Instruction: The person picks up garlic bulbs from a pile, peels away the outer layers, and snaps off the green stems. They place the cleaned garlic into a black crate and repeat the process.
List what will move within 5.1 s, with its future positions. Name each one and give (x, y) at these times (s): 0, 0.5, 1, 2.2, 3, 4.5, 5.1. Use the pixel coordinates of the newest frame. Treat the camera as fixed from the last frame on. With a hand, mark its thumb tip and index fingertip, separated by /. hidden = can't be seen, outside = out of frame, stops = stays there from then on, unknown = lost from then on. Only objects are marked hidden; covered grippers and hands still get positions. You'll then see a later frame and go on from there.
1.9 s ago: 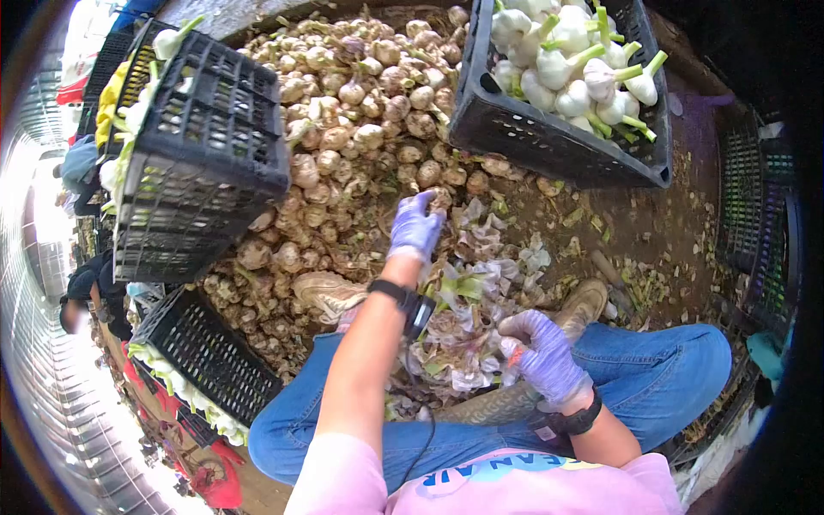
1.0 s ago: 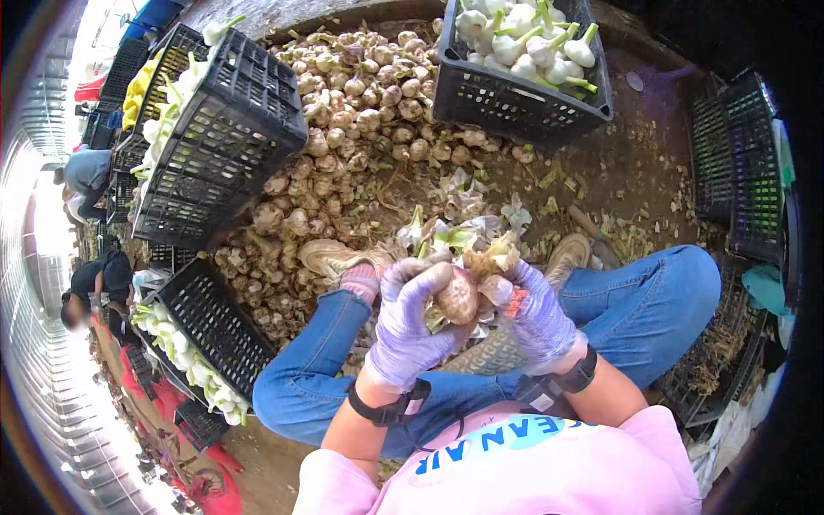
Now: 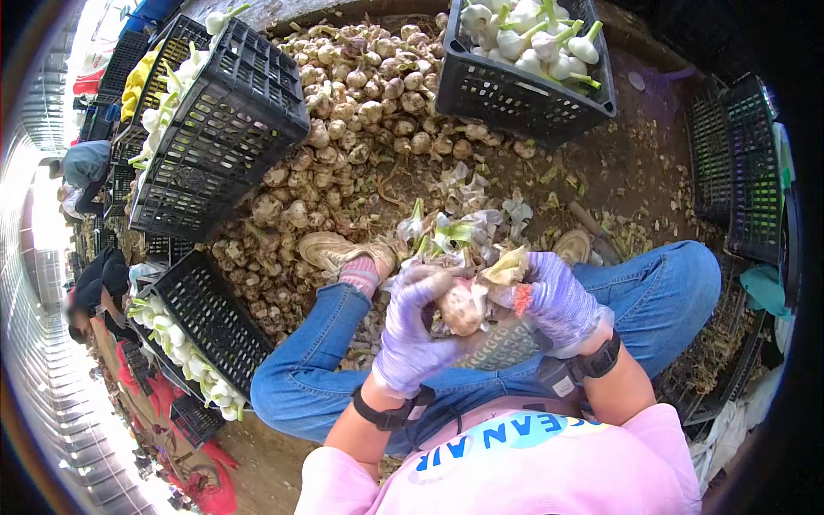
garlic bulb with pinkish-brown skin: (461, 308) (471, 302) (452, 294) (415, 237) hidden hidden hidden
small garlic bulb with green stem: (461, 149) (461, 149) (461, 149) (461, 149) hidden (475, 293) (469, 285)
left hand: (481, 335)/(445, 280) (480, 325)/(463, 281) (460, 308)/(443, 260) (386, 250)/(398, 227) (444, 120)/(437, 109) (483, 321)/(463, 269) (458, 273)/(464, 254)
right hand: (494, 289)/(482, 276) (495, 283)/(483, 263) (493, 304)/(482, 285) (619, 263)/(617, 204) (511, 234)/(502, 218) (495, 288)/(491, 279) (494, 292)/(489, 270)

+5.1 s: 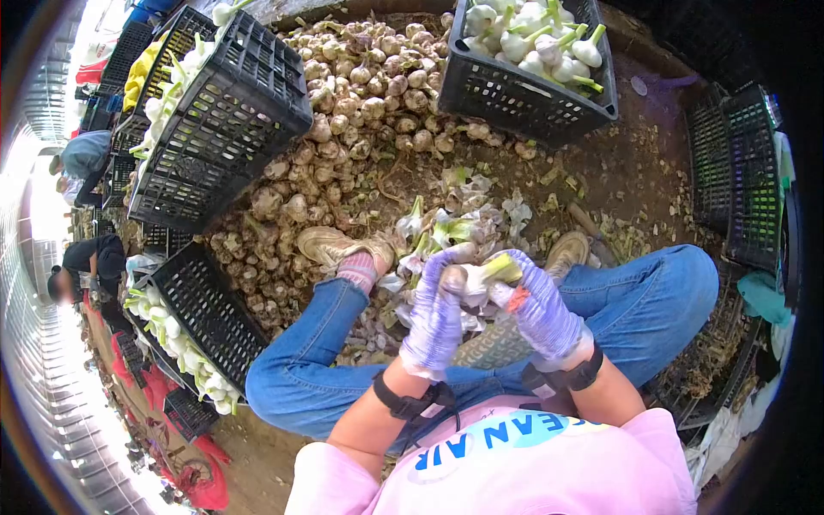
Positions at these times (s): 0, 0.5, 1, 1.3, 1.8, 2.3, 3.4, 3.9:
small garlic bulb with green stem: (469, 282) (468, 286) (420, 245) (453, 264) (416, 216) (442, 147) (447, 318) (448, 310)
small garlic bulb with long green stem: (443, 143) (443, 143) (443, 143) (443, 143) (443, 143) hidden (472, 297) (476, 274)
left hand: (459, 268)/(465, 250) (451, 297)/(469, 242) (405, 258)/(411, 223) (421, 259)/(442, 238) (414, 182)/(418, 187) (452, 145)/(445, 139) (475, 316)/(468, 274) (451, 271)/(457, 253)
right hand: (494, 289)/(489, 267) (525, 277)/(492, 256) (586, 233)/(571, 199) (483, 286)/(480, 250) (494, 247)/(493, 237) (504, 214)/(505, 195) (497, 284)/(488, 268) (501, 284)/(495, 266)

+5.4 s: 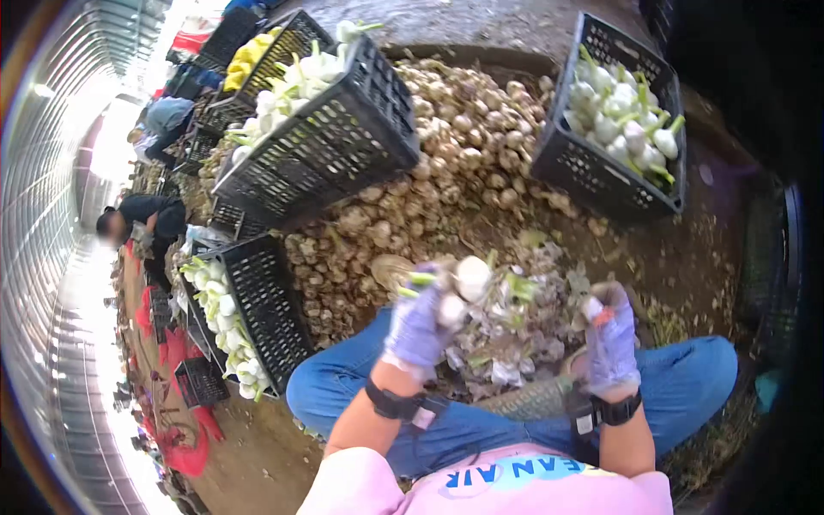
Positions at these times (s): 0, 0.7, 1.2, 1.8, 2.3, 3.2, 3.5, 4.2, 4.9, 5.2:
large pale garlic bulb: hidden hidden (465, 160) (536, 332) (526, 354) (522, 341) (517, 347) (530, 331) (525, 346) (532, 339)
left hand: (440, 271)/(443, 260) (359, 143)/(348, 136) (491, 167)/(478, 151) (545, 352)/(538, 300) (542, 379)/(531, 332) (533, 361)/(530, 314) (521, 335)/(529, 314) (527, 323)/(531, 302) (538, 363)/(539, 321) (527, 358)/(530, 314)
right hand: (588, 306)/(593, 297) (563, 309)/(562, 298) (565, 294)/(560, 288) (563, 312)/(560, 294) (558, 342)/(554, 331) (553, 350)/(549, 334) (549, 356)/(546, 337) (571, 342)/(553, 326) (550, 354)/(553, 327) (565, 336)/(557, 330)

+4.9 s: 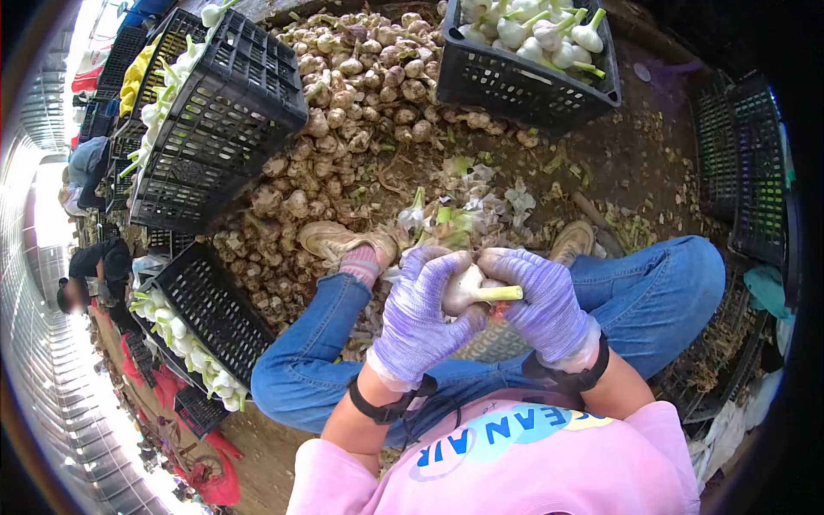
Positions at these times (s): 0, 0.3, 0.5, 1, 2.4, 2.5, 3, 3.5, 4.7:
large pale garlic bulb: (463, 288) (471, 277) (437, 270) (454, 264) (487, 17) stops
garlic bulb with thick stem: hidden hidden hidden hidden (465, 202) (472, 237) (470, 293) (473, 279) (423, 263)
left hand: (479, 308)/(463, 260) (462, 306)/(452, 254) (424, 276)/(419, 243) (431, 252)/(432, 231) (481, 204)/(459, 168) (491, 252)/(467, 194) (487, 344)/(461, 270) (427, 258)/(466, 256) (384, 238)/(419, 233)
right hand: (491, 294)/(487, 262) (504, 270)/(494, 264) (543, 248)/(527, 235) (481, 278)/(479, 258) (506, 213)/(503, 190) (504, 222)/(498, 201) (495, 289)/(489, 279) (496, 282)/(495, 263) (507, 282)/(511, 235)

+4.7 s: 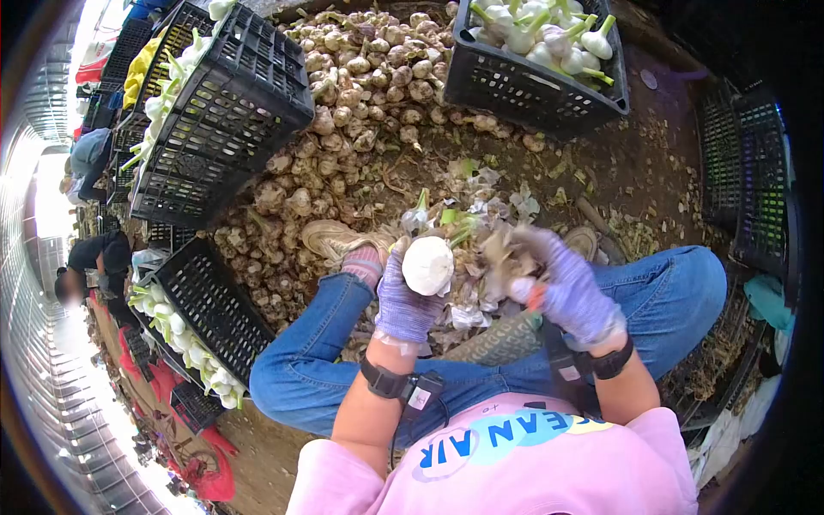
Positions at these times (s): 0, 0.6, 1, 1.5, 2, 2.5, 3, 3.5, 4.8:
garlic bulb with thick stem: (427, 265) (527, 20) stops
small garlic bulb with pointed stem: (409, 134) (409, 134) (419, 137) (493, 249) (486, 298) (485, 290) (481, 292) (485, 270) (475, 289)
left hand: (390, 240)/(425, 235) (406, 130)/(405, 114) (424, 144)/(426, 131) (502, 273)/(491, 227) (490, 320)/(482, 262) (488, 309)/(473, 259) (493, 315)/(478, 256) (500, 290)/(481, 245) (451, 299)/(452, 272)
right hand: (513, 287)/(518, 241) (503, 253)/(489, 232) (505, 242)/(490, 225) (520, 249)/(511, 229) (508, 288)/(501, 269) (506, 284)/(495, 266) (498, 294)/(493, 270) (507, 278)/(498, 265) (506, 309)/(508, 264)

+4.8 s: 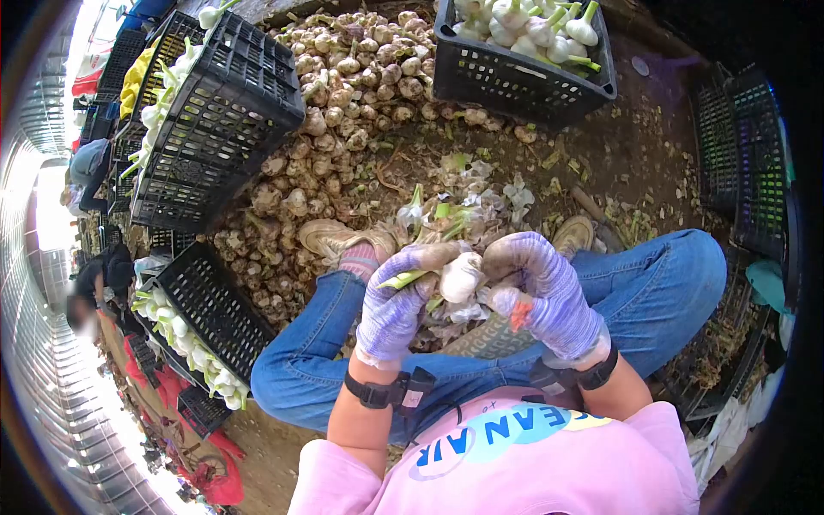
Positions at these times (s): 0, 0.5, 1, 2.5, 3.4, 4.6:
small garlic bulb with pointed stem: (461, 277) (446, 275) (447, 298) hidden hidden hidden
purple-streaked garlic bulb: hidden hidden hidden hidden (439, 299) (453, 279)
left hand: (437, 288)/(437, 260) (429, 302)/(431, 272) (461, 307)/(464, 283) (316, 152)/(296, 158) (464, 339)/(421, 265) (426, 263)/(440, 245)
right hand: (492, 296)/(494, 251) (529, 238)/(516, 242) (487, 296)/(474, 262) (489, 231)/(486, 210) (472, 287)/(464, 273) (506, 265)/(473, 251)

